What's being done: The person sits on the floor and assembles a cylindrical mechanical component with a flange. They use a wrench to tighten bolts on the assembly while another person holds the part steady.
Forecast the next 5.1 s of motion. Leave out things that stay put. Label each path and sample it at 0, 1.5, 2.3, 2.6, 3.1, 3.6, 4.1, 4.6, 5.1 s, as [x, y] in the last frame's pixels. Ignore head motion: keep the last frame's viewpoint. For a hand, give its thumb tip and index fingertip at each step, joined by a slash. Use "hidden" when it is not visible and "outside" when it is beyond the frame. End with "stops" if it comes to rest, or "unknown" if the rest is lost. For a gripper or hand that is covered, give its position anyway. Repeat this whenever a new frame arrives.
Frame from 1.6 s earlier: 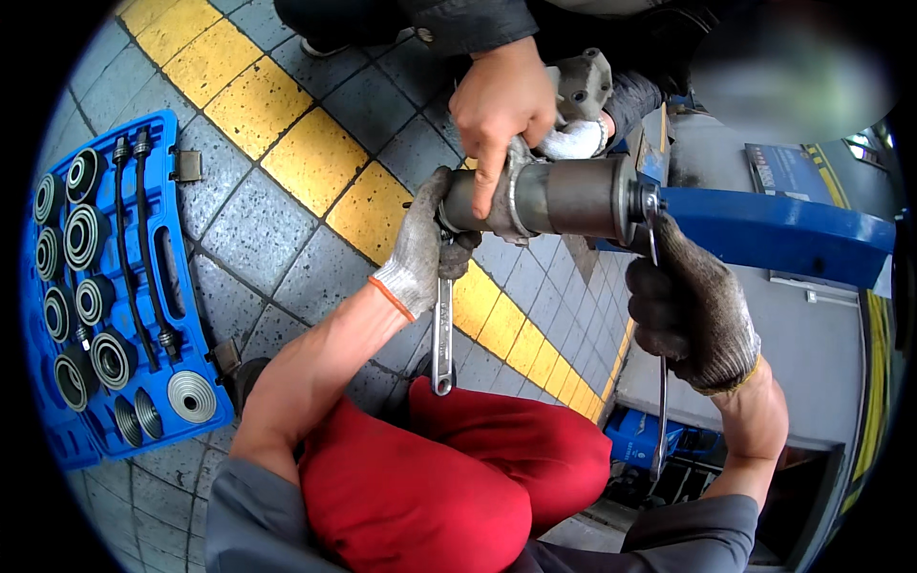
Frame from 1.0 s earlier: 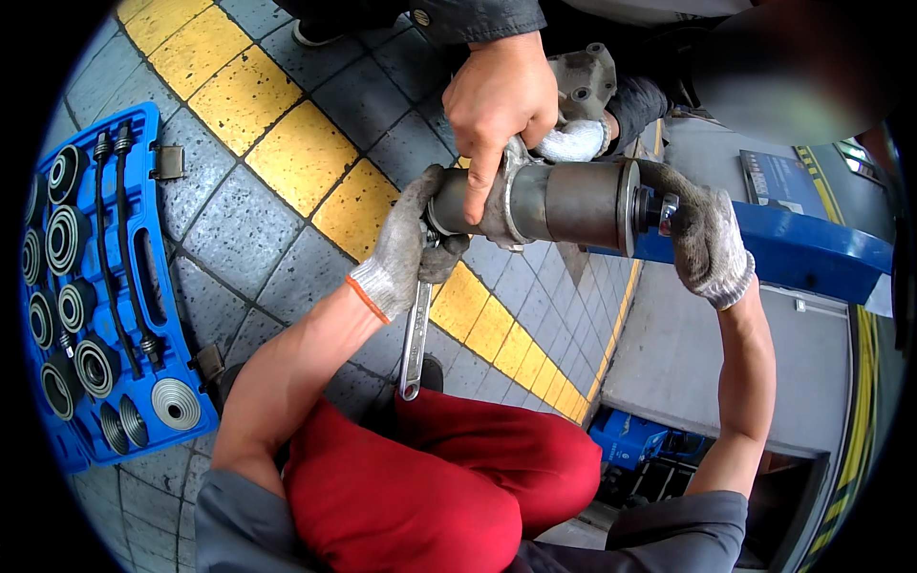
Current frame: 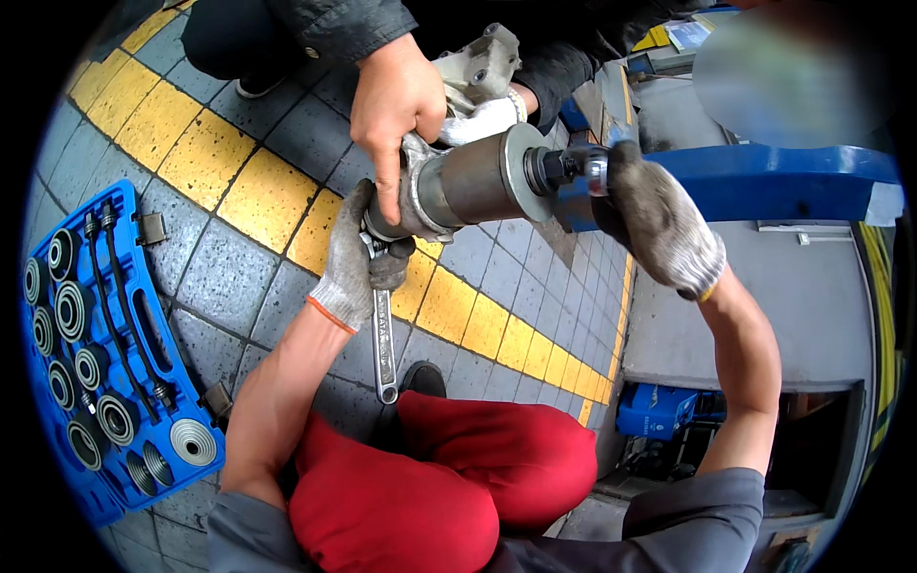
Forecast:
cylindrical metal press assembly with flanged bracket: [456, 186] [468, 193] [443, 191] [467, 190] [452, 181] [443, 180] [444, 207] [442, 208] [418, 174]
silver adjustable wrench: [383, 324] [381, 324] [368, 327] [396, 327] [380, 321] [367, 317] [380, 332] [389, 345] [393, 321]
long chrome combination wrench: [602, 186] [597, 185] [571, 172] [606, 247] [605, 186] [571, 155] [561, 193] [548, 169] [558, 140]
left hand: [362, 184]/[401, 220] [365, 183]/[397, 218] [354, 185]/[388, 214] [364, 184]/[403, 213] [378, 181]/[413, 218] [357, 178]/[389, 218] [355, 194]/[393, 233] [368, 207]/[409, 253] [379, 198]/[429, 230]
right hand: [598, 189]/[581, 170] [568, 175]/[542, 128] [565, 177]/[544, 135] [588, 185]/[572, 194] [620, 211]/[603, 174] [578, 170]/[547, 133] [550, 196]/[555, 184] [552, 202]/[546, 166] [428, 305]/[436, 301]

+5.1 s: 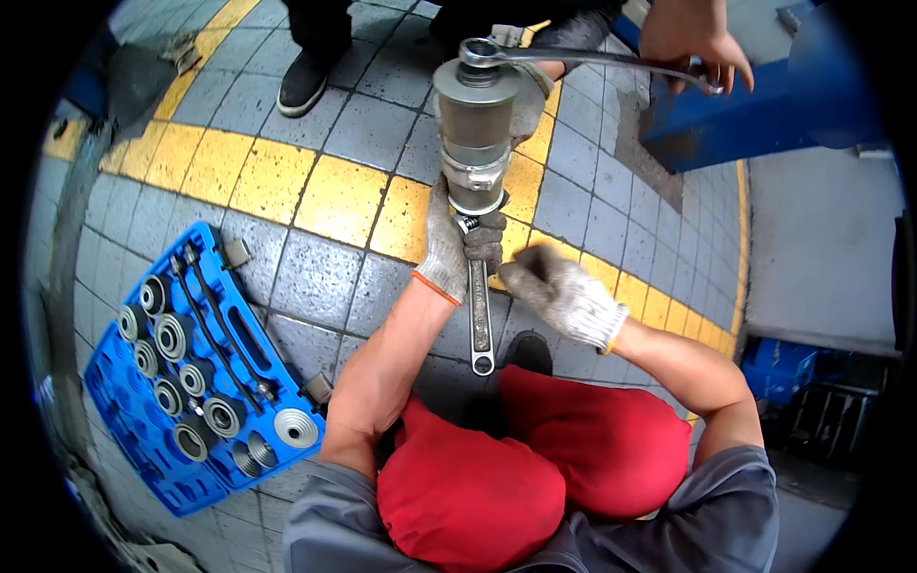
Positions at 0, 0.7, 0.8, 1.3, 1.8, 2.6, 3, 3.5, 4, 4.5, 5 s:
cylindrical metal press assembly with flanged bracket: [476, 140] [460, 108] [469, 107] [459, 119] [471, 128] [439, 174] [444, 186] [491, 163] [516, 151] [512, 155] [511, 129]
silver adjustable wrench: [479, 295] [466, 239] [461, 238] [434, 240] [443, 241] [548, 254] [601, 227] [533, 182] [466, 267] [609, 283] [675, 156]
left hand: [443, 173]/[501, 195] [458, 158]/[452, 142] [476, 166]/[451, 128] [493, 139]/[439, 97] [503, 139]/[469, 111] [466, 179]/[447, 158] [464, 188]/[446, 170] [507, 157]/[480, 148] [529, 138]/[514, 133] [539, 156]/[520, 138] [549, 126]/[504, 102]
right hand: [504, 277]/[518, 269] [455, 240]/[443, 260] [451, 238]/[434, 258] [429, 251]/[414, 266] [442, 254]/[423, 276] [548, 270]/[551, 296] [612, 253]/[595, 230] [575, 127]/[552, 135] [462, 310]/[454, 277] [608, 353]/[596, 366] [735, 120]/[710, 130]

